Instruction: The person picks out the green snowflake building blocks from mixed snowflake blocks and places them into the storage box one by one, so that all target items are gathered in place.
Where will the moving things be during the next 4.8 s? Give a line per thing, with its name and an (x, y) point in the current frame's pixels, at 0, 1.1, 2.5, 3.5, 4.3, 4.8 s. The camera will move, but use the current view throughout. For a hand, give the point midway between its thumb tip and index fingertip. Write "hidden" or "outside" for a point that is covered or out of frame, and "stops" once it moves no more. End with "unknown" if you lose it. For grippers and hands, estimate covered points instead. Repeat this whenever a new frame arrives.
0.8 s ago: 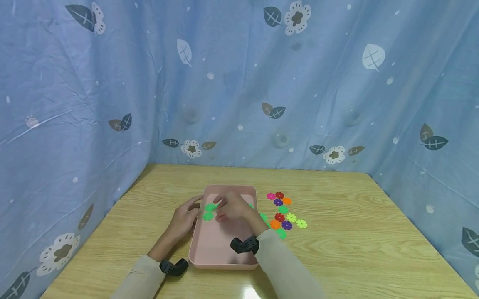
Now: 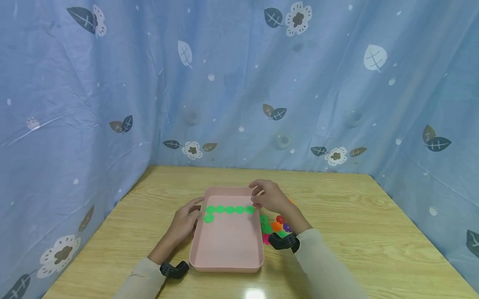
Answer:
green snowflake block: hidden (282, 210) (279, 207) (241, 201) (222, 211) (222, 217)
right hand: (252, 194) (286, 217) (286, 207) (242, 201) (224, 210) (224, 214)

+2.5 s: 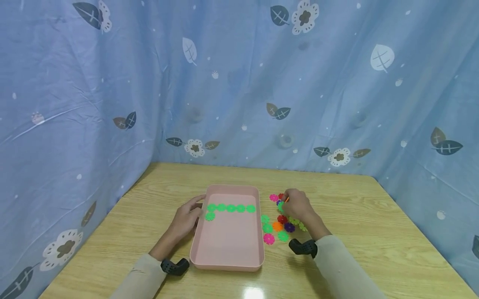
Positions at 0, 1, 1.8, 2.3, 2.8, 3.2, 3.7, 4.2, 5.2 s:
green snowflake block: (281, 207) (243, 199) (224, 210) (223, 215) stops
right hand: (287, 207) (244, 199) (226, 208) (226, 213) (224, 213) (223, 213) (227, 209) (245, 199) (263, 221)

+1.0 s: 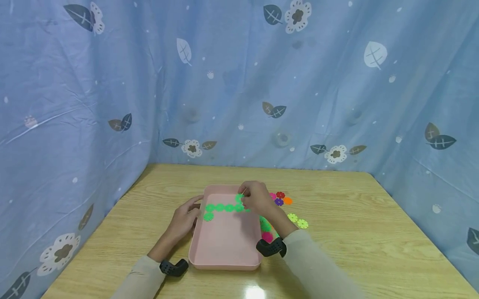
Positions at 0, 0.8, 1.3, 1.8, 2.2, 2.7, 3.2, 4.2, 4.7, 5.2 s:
green snowflake block: (240, 199) (222, 209) (221, 215) stops
right hand: (241, 198) (224, 208) (224, 212) (222, 213) (221, 212) (225, 209) (243, 198) (261, 220) (264, 220) (265, 212)

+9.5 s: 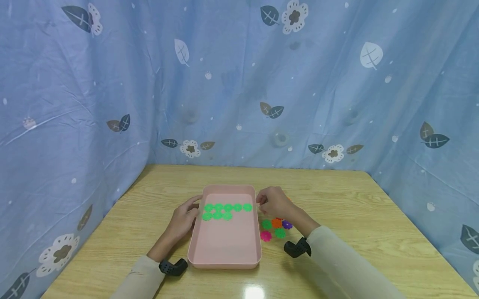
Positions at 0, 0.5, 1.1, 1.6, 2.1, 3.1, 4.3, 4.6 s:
green snowflake block: (267, 225) (267, 225) (268, 226) (266, 223) (266, 219) (254, 203) (238, 216) (238, 215)
right hand: (261, 207) (262, 220) (265, 224) (266, 224) (267, 224) (254, 201) (240, 212) (240, 213)

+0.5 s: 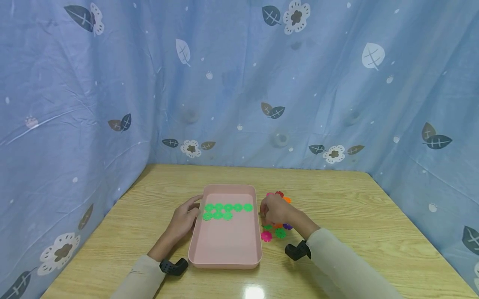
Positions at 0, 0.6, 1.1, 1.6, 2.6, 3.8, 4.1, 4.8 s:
green snowflake block: (268, 227) (268, 226) (267, 223) (267, 219) (254, 203) (239, 216) stops
right hand: (263, 220) (265, 224) (267, 224) (267, 224) (255, 201) (240, 212) stops

